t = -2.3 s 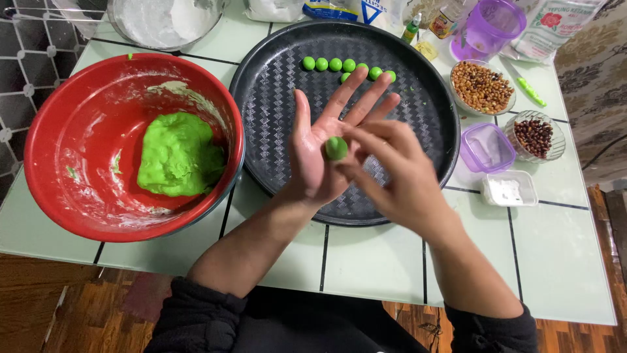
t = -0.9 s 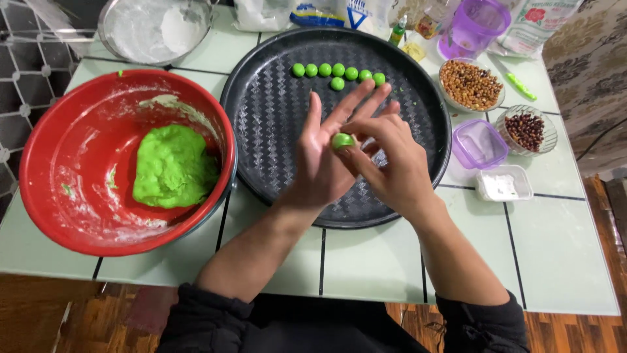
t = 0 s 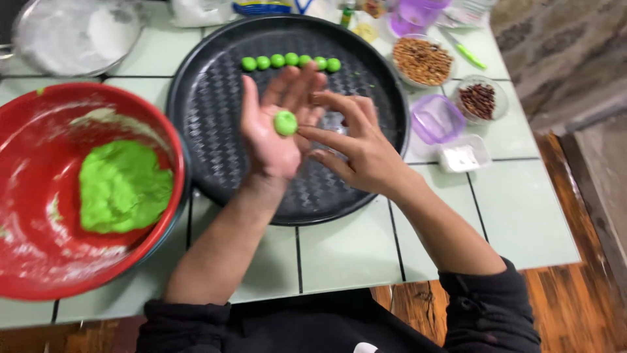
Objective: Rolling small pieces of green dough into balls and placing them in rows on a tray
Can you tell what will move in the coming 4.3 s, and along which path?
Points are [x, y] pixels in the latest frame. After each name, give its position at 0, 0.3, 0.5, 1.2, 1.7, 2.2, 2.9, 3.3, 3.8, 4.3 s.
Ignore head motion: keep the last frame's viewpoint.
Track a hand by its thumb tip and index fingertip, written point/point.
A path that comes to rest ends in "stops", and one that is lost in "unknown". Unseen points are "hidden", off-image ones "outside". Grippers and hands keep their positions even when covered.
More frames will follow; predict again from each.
small green dough ball: [285, 123] [263, 110] [271, 99] [280, 91] [266, 84] [257, 95] [251, 133] [247, 116] [264, 92] [269, 64]
pinch of roasted peanuts: hidden hidden hidden hidden [381, 44] hidden hidden [246, 113] hidden hidden
left hand: [245, 78]/[292, 71] [221, 63]/[259, 87] [227, 54]/[271, 60] [241, 46]/[284, 60] [223, 44]/[265, 21] [217, 49]/[260, 32] [202, 81]/[259, 67] [193, 60]/[257, 47] [221, 40]/[276, 28] [238, 23]/[281, 12]
right hand: [312, 155]/[299, 129] [437, 57]/[426, 48] [441, 67]/[432, 67] [428, 70]/[426, 65] [359, 37]/[357, 24] [263, 90]/[260, 83] [252, 142]/[253, 125] [254, 126]/[237, 96] [263, 93]/[257, 74] [272, 60]/[264, 48]

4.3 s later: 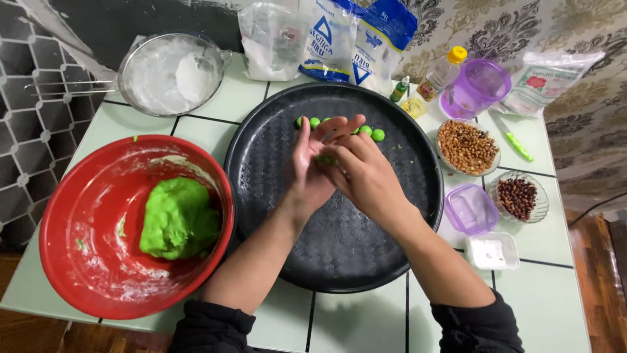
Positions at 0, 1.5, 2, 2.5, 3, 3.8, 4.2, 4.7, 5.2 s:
small green dough ball: [324, 159] [316, 184] [309, 173] [309, 171] [323, 178] stops
left hand: [306, 118]/[343, 117] [293, 141]/[330, 142] [284, 134]/[318, 130] [287, 131]/[317, 131] [303, 132]/[334, 135] [292, 136]/[332, 138] [294, 137]/[335, 141] [298, 134]/[336, 139] [307, 135]/[342, 142]
right hand: [328, 160]/[324, 151] [331, 187]/[329, 181] [320, 179]/[323, 167] [320, 176]/[320, 163] [334, 183]/[337, 177] [333, 187]/[334, 182] [328, 188]/[329, 182] stops

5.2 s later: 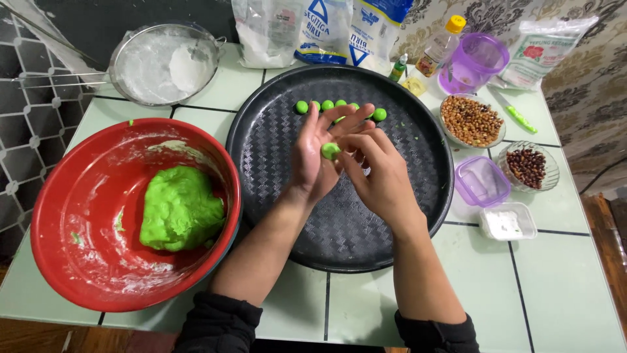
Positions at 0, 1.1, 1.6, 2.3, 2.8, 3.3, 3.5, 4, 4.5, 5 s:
left hand: [311, 104]/[349, 108] [310, 103]/[354, 109] [296, 106]/[345, 103] [280, 104]/[335, 75] [279, 104]/[338, 75] [280, 104]/[339, 77] [274, 105]/[328, 76] [276, 108]/[323, 80] [287, 108]/[327, 87] [298, 106]/[344, 81]
right hand: [339, 151]/[340, 143] [336, 153]/[339, 141] [337, 153]/[342, 140] [339, 155]/[342, 142] [344, 155]/[344, 149] [345, 156]/[345, 141] [351, 150]/[347, 136] [336, 167]/[328, 140] [335, 169]/[327, 137] [331, 168]/[337, 155]

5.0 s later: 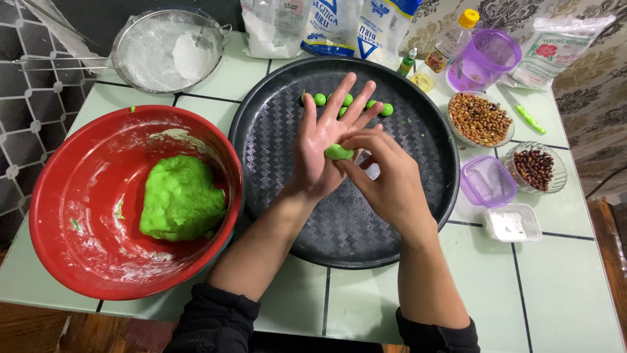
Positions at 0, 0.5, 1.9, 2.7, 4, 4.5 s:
left hand: [305, 97]/[352, 73] [284, 89]/[346, 69] [320, 105]/[380, 92] [310, 97]/[362, 87] [260, 127]/[318, 101] [193, 153]/[224, 117]
right hand: [337, 162]/[343, 150] [331, 164]/[335, 129] [324, 175]/[305, 142] [324, 150]/[319, 112] [265, 195]/[247, 159] [172, 194]/[155, 135]

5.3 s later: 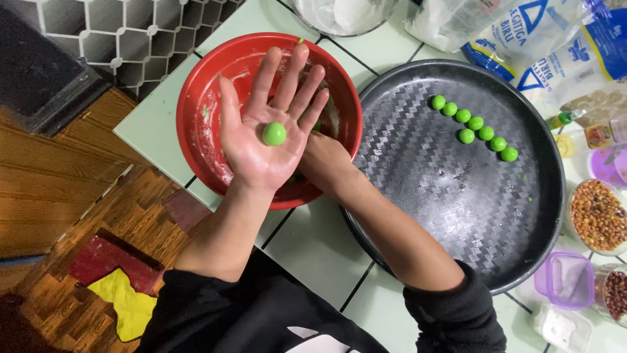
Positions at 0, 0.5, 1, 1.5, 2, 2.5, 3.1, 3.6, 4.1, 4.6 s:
small green dough ball: [274, 134] [278, 137] [443, 188] [487, 183] [485, 187] [485, 190] [486, 189] hidden hidden hidden
left hand: [219, 84]/[276, 53] [231, 86]/[288, 63] [436, 119]/[498, 135] [476, 114]/[548, 130] [484, 124]/[544, 146] [488, 132]/[545, 153] [485, 132]/[546, 151] [460, 169]/[512, 144] [478, 137]/[530, 135] [489, 147]/[552, 173]
right hand: [301, 151]/[290, 141] [328, 143]/[329, 137] [457, 194]/[455, 184] [496, 205]/[510, 182] [492, 204]/[503, 187] [494, 197]/[493, 191] [500, 201]/[524, 181] [443, 210]/[457, 151] [445, 195]/[464, 144] [450, 207]/[465, 141]

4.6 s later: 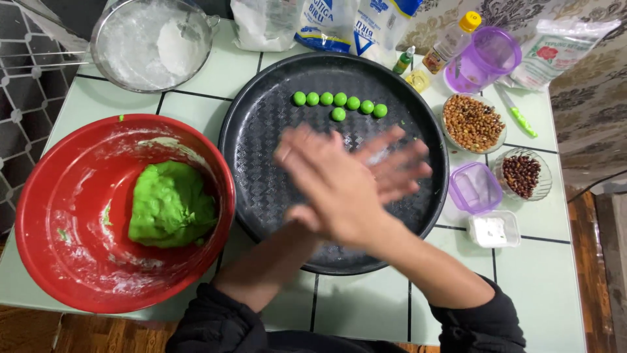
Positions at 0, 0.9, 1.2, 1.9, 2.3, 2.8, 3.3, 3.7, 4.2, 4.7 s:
left hand: [333, 128]/[391, 124] [288, 121]/[346, 98] [290, 126]/[346, 103] [295, 124]/[344, 110] [294, 122]/[342, 110] [291, 122]/[340, 107] [291, 120]/[342, 103] [294, 115]/[347, 96] [323, 125]/[379, 112] [323, 136]/[369, 112]
right hand: [300, 213]/[290, 145] [351, 184]/[351, 172] [338, 185]/[340, 174] [334, 190]/[334, 163] [337, 197]/[342, 164] [342, 207]/[343, 165] [335, 193]/[337, 159] [326, 183]/[336, 168] [289, 212]/[274, 154] [314, 200]/[313, 143]

